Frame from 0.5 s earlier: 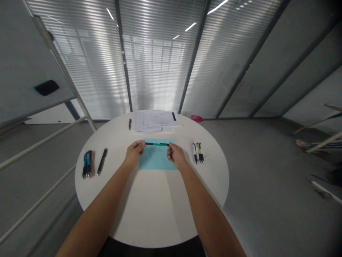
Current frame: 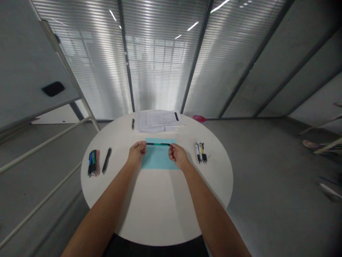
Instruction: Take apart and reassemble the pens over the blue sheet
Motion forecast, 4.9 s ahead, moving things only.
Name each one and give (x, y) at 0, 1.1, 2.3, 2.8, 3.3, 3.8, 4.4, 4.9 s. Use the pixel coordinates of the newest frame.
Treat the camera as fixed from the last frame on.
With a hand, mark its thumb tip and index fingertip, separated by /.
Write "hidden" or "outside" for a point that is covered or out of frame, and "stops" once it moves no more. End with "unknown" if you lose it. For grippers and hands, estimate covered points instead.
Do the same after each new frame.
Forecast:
left hand: (146, 143)/(146, 143) (147, 145)/(146, 145) (145, 148)/(143, 149) stops

